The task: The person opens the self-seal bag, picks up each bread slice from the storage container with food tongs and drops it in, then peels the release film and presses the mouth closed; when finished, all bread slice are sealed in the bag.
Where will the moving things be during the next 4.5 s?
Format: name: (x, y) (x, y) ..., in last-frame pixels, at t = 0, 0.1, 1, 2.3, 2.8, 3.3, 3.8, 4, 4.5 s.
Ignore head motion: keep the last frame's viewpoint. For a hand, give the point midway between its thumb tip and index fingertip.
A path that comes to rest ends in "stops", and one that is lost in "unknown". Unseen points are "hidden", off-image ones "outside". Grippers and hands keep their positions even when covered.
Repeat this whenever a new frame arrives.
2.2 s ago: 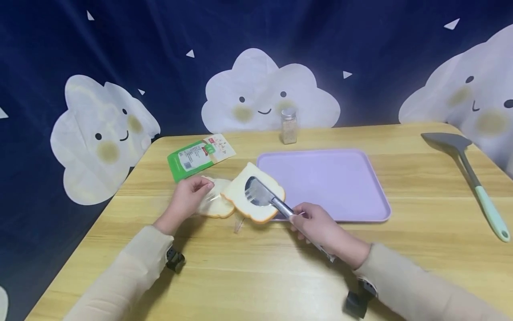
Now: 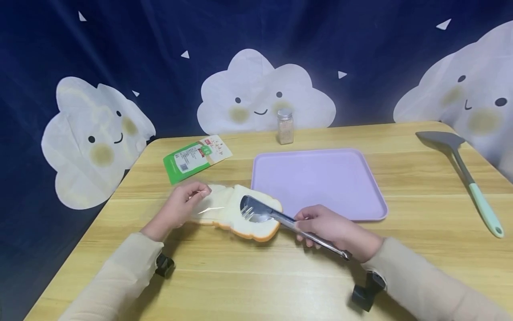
metal food tongs: (290, 223) (288, 223) (271, 219) (260, 208) (259, 206) (253, 205) (247, 209) stops
white bread slice with orange crust: (250, 213) (248, 213) (232, 213) (223, 207) (221, 204) (217, 206) stops
right hand: (293, 231) (290, 231) (273, 225) (260, 213) (259, 210) (254, 210) (246, 214) stops

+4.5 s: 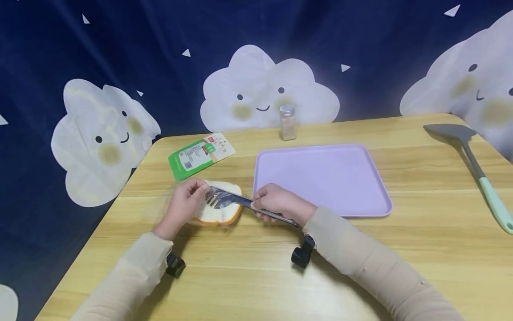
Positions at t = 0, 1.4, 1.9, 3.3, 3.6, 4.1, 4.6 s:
metal food tongs: (251, 205) (260, 204) (262, 204) (273, 205) (275, 207) (269, 201) (266, 201)
white bread slice with orange crust: (216, 202) (219, 210) (221, 211) (217, 210) (217, 207) (215, 195) (212, 193)
clear self-seal plastic bag: (200, 203) (208, 208) (210, 209) (208, 209) (207, 207) (203, 198) (201, 197)
right hand: (251, 210) (261, 208) (264, 208) (276, 209) (277, 210) (271, 204) (267, 205)

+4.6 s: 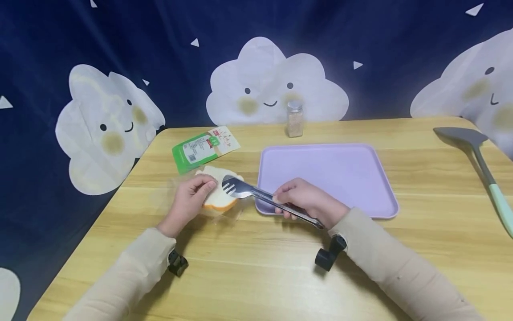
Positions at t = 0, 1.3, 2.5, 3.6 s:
metal food tongs: (271, 199) (266, 196) (261, 197) (281, 193)
right hand: (271, 202) (266, 199) (261, 200) (281, 197)

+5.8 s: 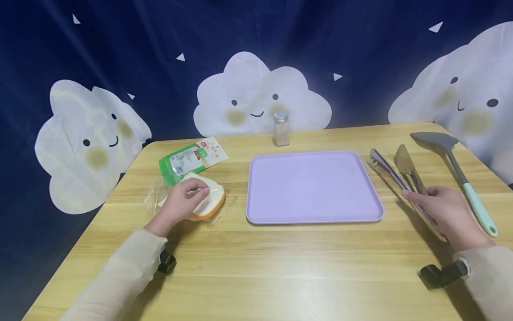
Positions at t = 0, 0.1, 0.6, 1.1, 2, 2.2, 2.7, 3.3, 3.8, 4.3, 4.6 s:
white bread slice with orange crust: (200, 195) (200, 195) (200, 195) (200, 195) (198, 196) (197, 195) (199, 194) (199, 175) (225, 161) (240, 171) (244, 174)
clear self-seal plastic bag: (192, 198) (193, 197) (193, 197) (193, 197) (192, 196) (192, 196) (195, 194) (202, 175) (223, 161) (239, 165) (245, 168)
left hand: (206, 190) (207, 186) (232, 167) (234, 191) (226, 196) (226, 195) (224, 185) (209, 144) (202, 130) (233, 138) (246, 145)
right hand: (415, 199) (414, 198) (430, 176) (423, 174) (415, 178) (414, 179) (407, 176) (394, 177) (373, 174) (274, 141) (255, 141)

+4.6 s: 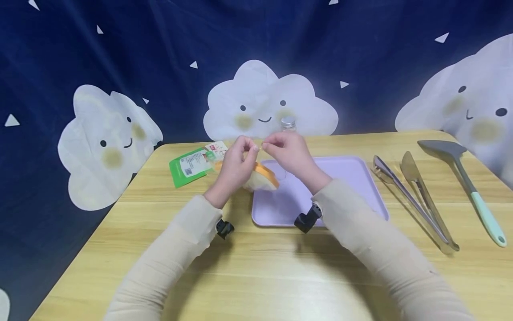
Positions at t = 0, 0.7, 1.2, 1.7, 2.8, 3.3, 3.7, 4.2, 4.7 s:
white bread slice with orange crust: (251, 176) (252, 179) (259, 179) stops
clear self-seal plastic bag: (252, 169) (254, 173) (259, 174) (262, 175) stops
left hand: (253, 148) (255, 152) (257, 154) (259, 155) (261, 161) (260, 162) (261, 162) stops
right hand: (262, 144) (263, 150) (269, 151) (273, 153) (271, 161) (277, 157) (275, 157) (270, 158) (275, 160)

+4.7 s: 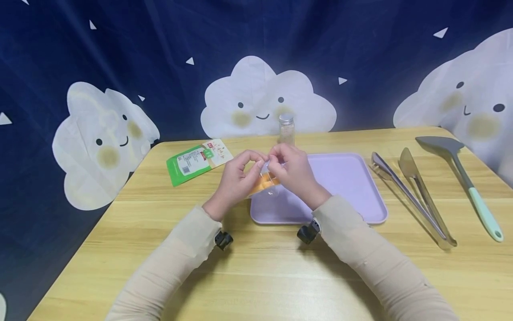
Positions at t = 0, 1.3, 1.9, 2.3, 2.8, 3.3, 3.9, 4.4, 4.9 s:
white bread slice with orange crust: (258, 180) (256, 180) (256, 181) (256, 179) (249, 176) (240, 174) (230, 175) (224, 173) (206, 166)
clear self-seal plastic bag: (260, 177) (258, 177) (258, 178) (258, 177) (247, 175) (240, 174) (231, 174) (224, 171) (207, 164)
thin translucent release film strip: hidden hidden hidden (267, 156) (280, 149) (295, 148) (305, 148) (309, 149) (354, 157)
left hand: (261, 164) (252, 164) (255, 167) (248, 159) (227, 147) (213, 145) (199, 143) (188, 140) (176, 138)
right hand: (273, 158) (270, 157) (270, 158) (279, 152) (298, 147) (318, 147) (340, 145) (353, 146) (363, 151)

